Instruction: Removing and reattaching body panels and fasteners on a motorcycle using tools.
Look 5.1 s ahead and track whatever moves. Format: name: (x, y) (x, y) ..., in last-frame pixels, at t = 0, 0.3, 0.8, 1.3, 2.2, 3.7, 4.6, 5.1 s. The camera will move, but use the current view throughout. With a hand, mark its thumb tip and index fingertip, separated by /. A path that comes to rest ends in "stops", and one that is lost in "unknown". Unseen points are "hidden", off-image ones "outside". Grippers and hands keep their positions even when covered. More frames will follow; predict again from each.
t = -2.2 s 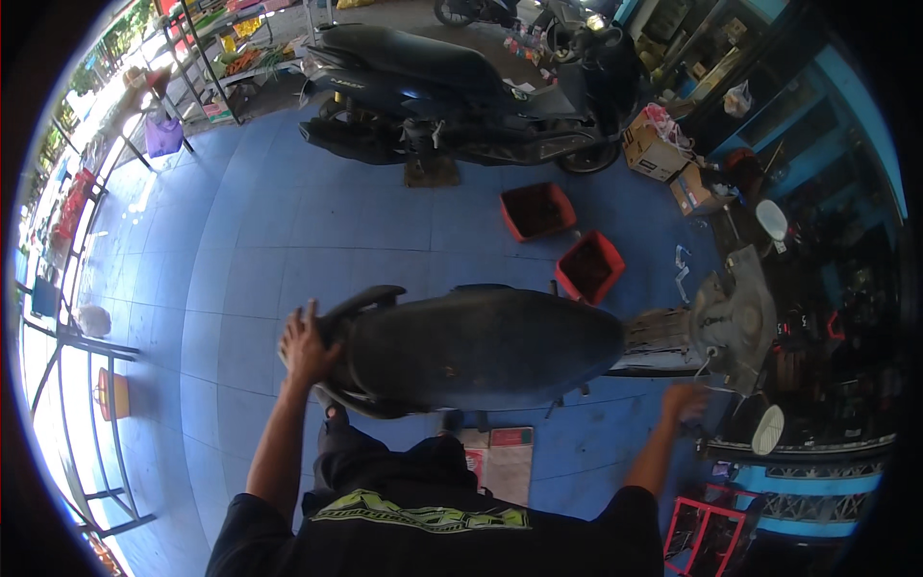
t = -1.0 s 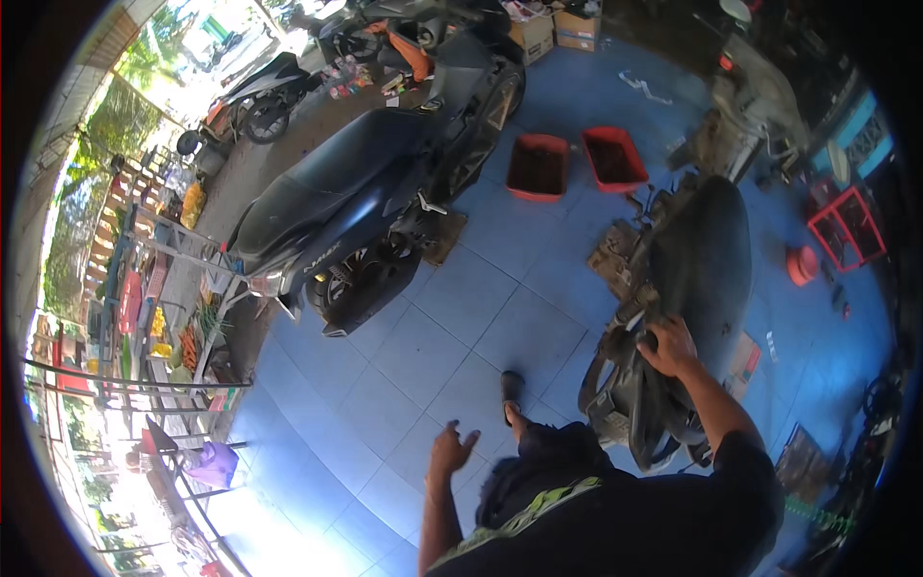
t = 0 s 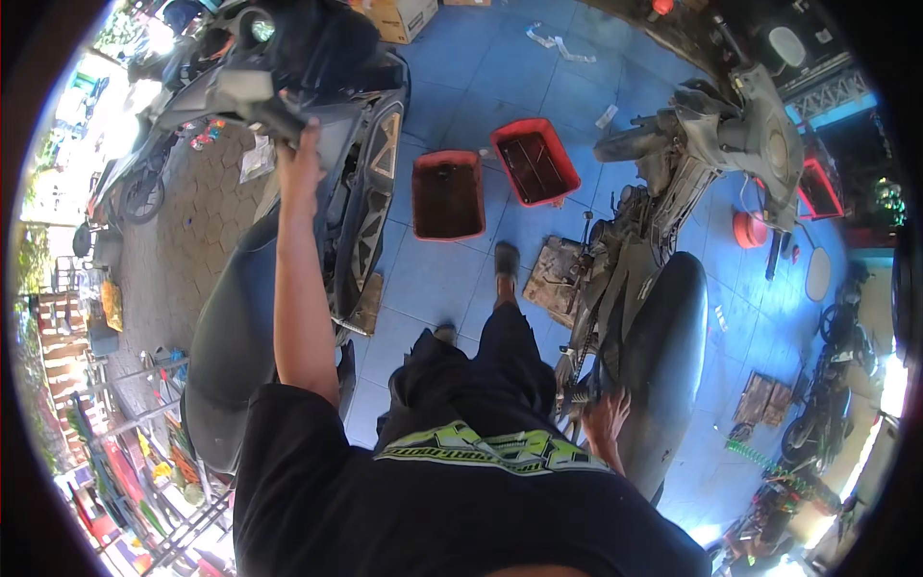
red-handled screwdriver: hidden hidden hidden hidden hidden hidden (543, 156) (525, 144)
left hand: (306, 134)/(293, 141) (304, 121)/(264, 116) (300, 129)/(264, 124) (295, 125)/(263, 124) (297, 123)/(266, 124) (378, 121)/(375, 119) (335, 114)/(333, 109) (348, 110)/(352, 102)
right hand: (589, 402)/(608, 386) (657, 312)/(679, 299) (673, 277)/(692, 267) (671, 206)/(683, 200) (659, 262)/(663, 267) (530, 172)/(548, 170) (539, 163)/(550, 155) (540, 156)/(545, 150)

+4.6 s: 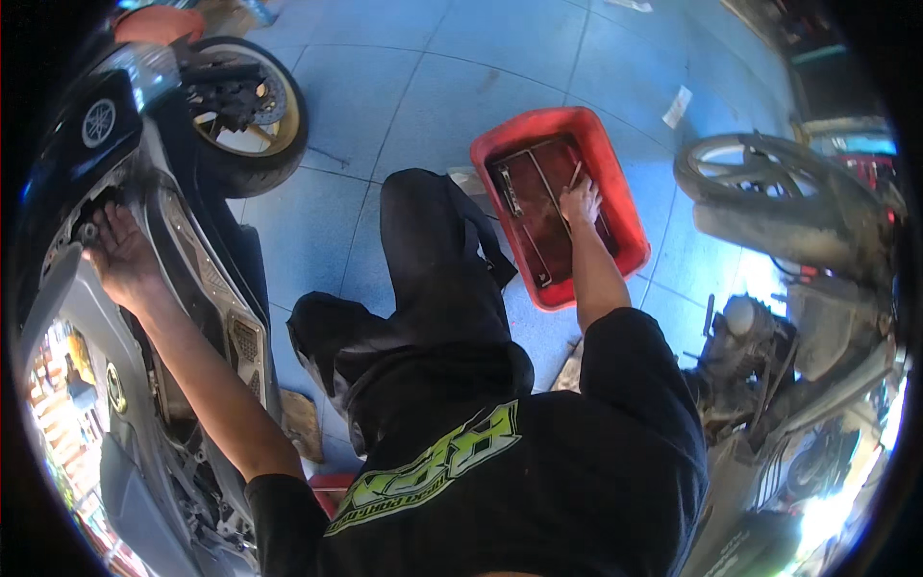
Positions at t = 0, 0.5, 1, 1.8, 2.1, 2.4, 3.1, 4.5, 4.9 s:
dull red plastic parts tray: (332, 490) (332, 490) (332, 490) (346, 537) (345, 539) (275, 528) stops
red-handled screwdriver: (575, 176) (545, 160) (500, 140) (417, 217) (415, 224) (427, 239) hidden (272, 289) (257, 312)
left hand: (83, 252)/(95, 219) (91, 238)/(106, 199) (109, 205)/(129, 185) (378, 441)/(377, 445) (369, 407)/(361, 404) (409, 426)/(410, 427) (409, 438)/(412, 435) (283, 413)/(291, 408) (143, 343)/(150, 324)
right hand: (568, 190)/(589, 174) (567, 172)/(577, 158) (475, 156)/(500, 147) (417, 238)/(418, 210) (421, 244)/(418, 217) (428, 262)/(423, 231) (455, 265)/(467, 247) (285, 270)/(289, 230) (333, 351)/(320, 309)

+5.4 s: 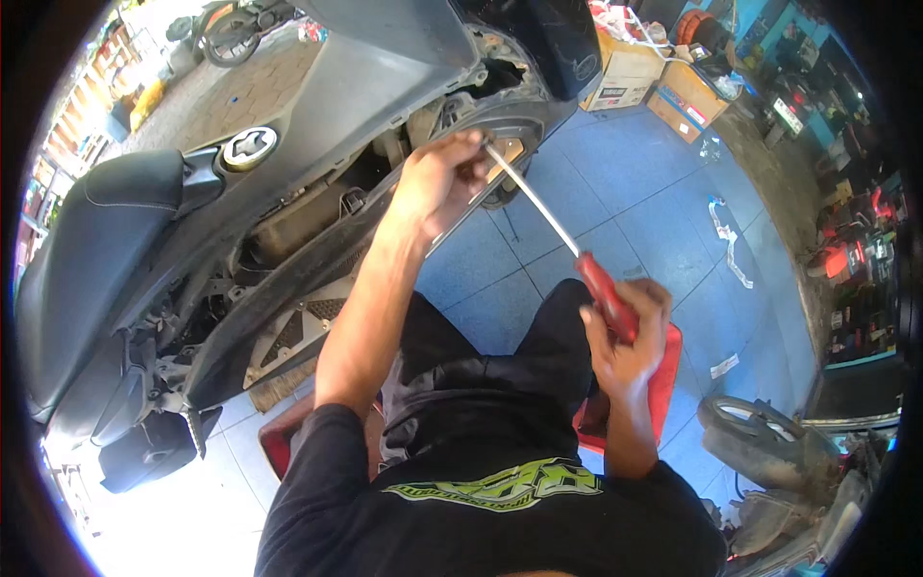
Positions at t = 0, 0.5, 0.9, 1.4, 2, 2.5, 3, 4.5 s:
red-handled screwdriver: (568, 244) (564, 167) (572, 152) (577, 153) (578, 159) (572, 152) (581, 146) (600, 212)
small metal screw: (483, 141) (488, 83) (487, 83) hidden hidden hidden hidden (511, 118)
left hand: (475, 135)/(486, 138) (480, 81)/(486, 85) (476, 79)/(479, 87) (492, 83)/(490, 89) (506, 82)/(496, 81) (509, 78)/(502, 79) (507, 71)/(506, 78) (504, 106)/(515, 117)
right hand: (595, 303)/(621, 284) (595, 227)/(617, 206) (608, 207)/(625, 179) (614, 193)/(647, 176) (615, 202)/(625, 180) (619, 203)/(627, 183) (625, 194)/(635, 167) (630, 270)/(648, 238)

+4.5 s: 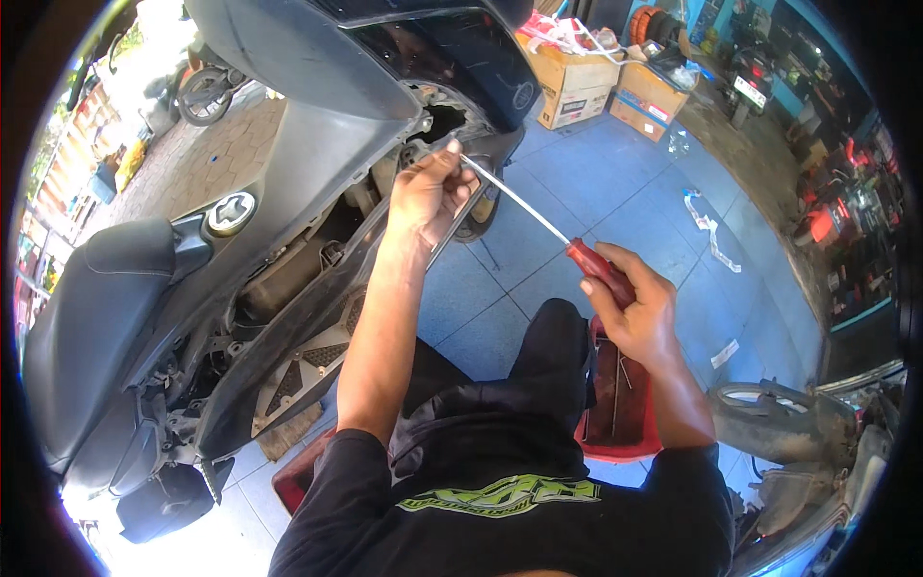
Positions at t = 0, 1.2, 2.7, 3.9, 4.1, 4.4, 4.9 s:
red-handled screwdriver: (552, 232) (535, 172) (566, 129) (550, 127) (552, 132) (574, 125) (549, 139)
small metal screw: (460, 156) (450, 99) hidden hidden hidden hidden hidden
left hand: (451, 146)/(464, 154) (438, 98)/(449, 100) (526, 106)/(536, 113) (440, 111)/(449, 108) (422, 108)/(431, 103) (423, 96)/(439, 91) (426, 100)/(438, 96)
right hand: (590, 282)/(602, 248) (573, 221)/(582, 189) (633, 177)/(643, 158) (625, 162)/(632, 146) (631, 162)/(618, 176) (638, 172)/(650, 154) (598, 174)/(612, 150)

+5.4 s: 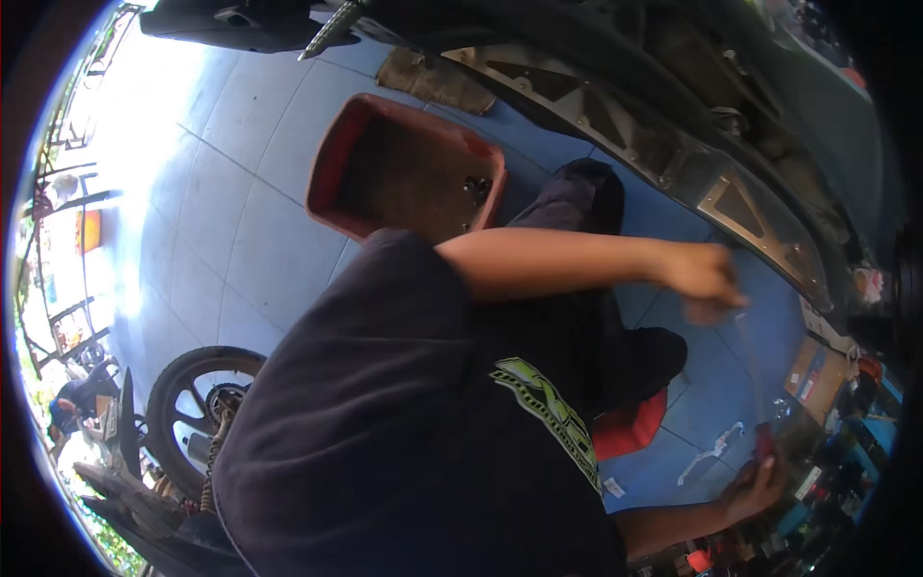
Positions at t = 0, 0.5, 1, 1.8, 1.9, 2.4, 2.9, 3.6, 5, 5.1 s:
red-handled screwdriver: (759, 404) (701, 345) (656, 325) (648, 313) (637, 295) (591, 214) (600, 249) (599, 275) (588, 218) (593, 217)
left hand: (746, 294)/(730, 300) (389, 207)/(379, 204) (450, 212)/(439, 207) (363, 188)/(364, 192) (358, 189)/(355, 191) (484, 89)/(507, 93) (453, 186)/(450, 189) (360, 190)/(361, 196) (494, 101)/(503, 99) (501, 95)/(510, 94)
right hand: (781, 453)/(781, 441) (730, 388)/(722, 382) (697, 359)/(690, 355) (685, 351)/(682, 348) (677, 338)/(674, 335) (634, 285)/(648, 268) (630, 292)/(641, 283) (631, 312)/(644, 301) (621, 283)/(640, 267) (624, 286)/(644, 271)

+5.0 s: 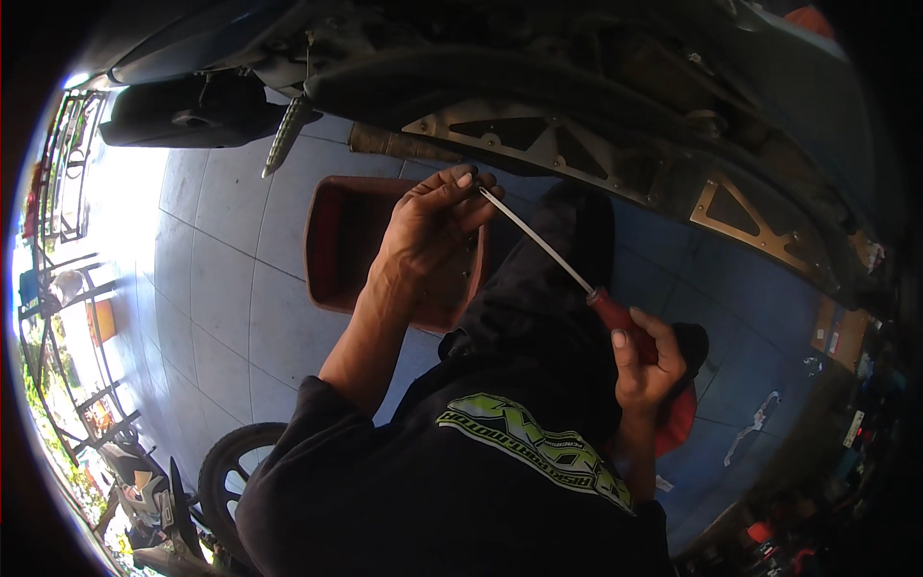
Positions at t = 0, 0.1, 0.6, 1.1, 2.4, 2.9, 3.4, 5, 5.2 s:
red-handled screwdriver: (575, 276) (581, 274) (472, 177) (445, 129) (317, 128) (311, 114) (299, 115) (714, 410) hidden
small dark screw: (477, 185) (483, 181) (389, 31) outside hidden hidden hidden hidden hidden
left hand: (459, 181)/(469, 176) (465, 176)/(473, 171) (371, 31)/(388, 32) outside outside/(390, 14) (390, 6)/(371, 14) (208, 119)/(254, 133) (755, 105)/(718, 46) unknown
right hand: (618, 333)/(635, 312) (621, 336)/(638, 315) (505, 277)/(509, 231) (458, 241)/(450, 216) (264, 145)/(276, 137) (249, 146)/(273, 112) (268, 144)/(278, 135) (702, 390)/(695, 389) (607, 411)/(607, 416)

